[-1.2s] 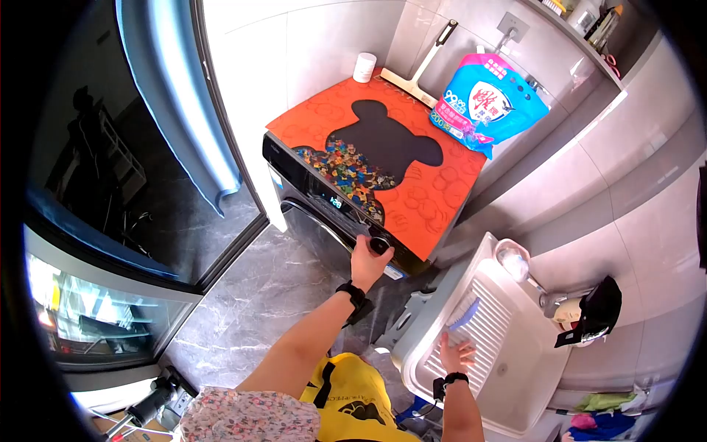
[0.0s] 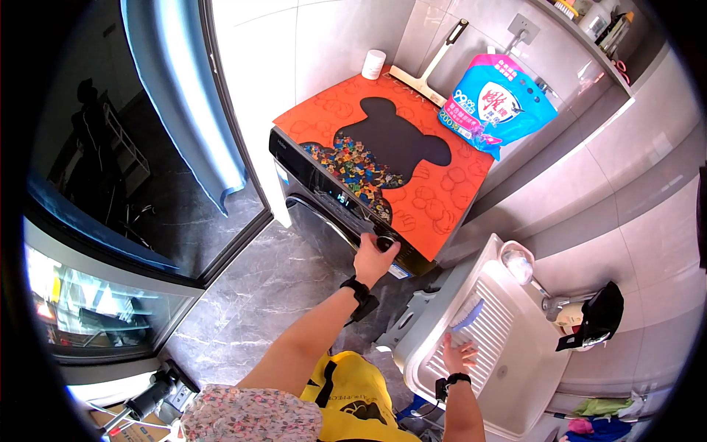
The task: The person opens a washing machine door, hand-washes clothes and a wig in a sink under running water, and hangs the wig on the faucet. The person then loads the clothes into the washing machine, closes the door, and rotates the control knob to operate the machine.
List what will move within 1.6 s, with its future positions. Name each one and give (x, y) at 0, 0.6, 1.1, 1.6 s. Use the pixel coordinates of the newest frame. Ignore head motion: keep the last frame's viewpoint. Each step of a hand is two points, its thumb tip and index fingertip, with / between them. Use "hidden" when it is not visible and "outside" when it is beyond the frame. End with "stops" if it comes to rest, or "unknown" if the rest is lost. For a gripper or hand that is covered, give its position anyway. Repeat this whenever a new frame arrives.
left hand: (397, 245)/(374, 240) (398, 250)/(374, 236) (374, 259)/(349, 226) (359, 254)/(356, 227)

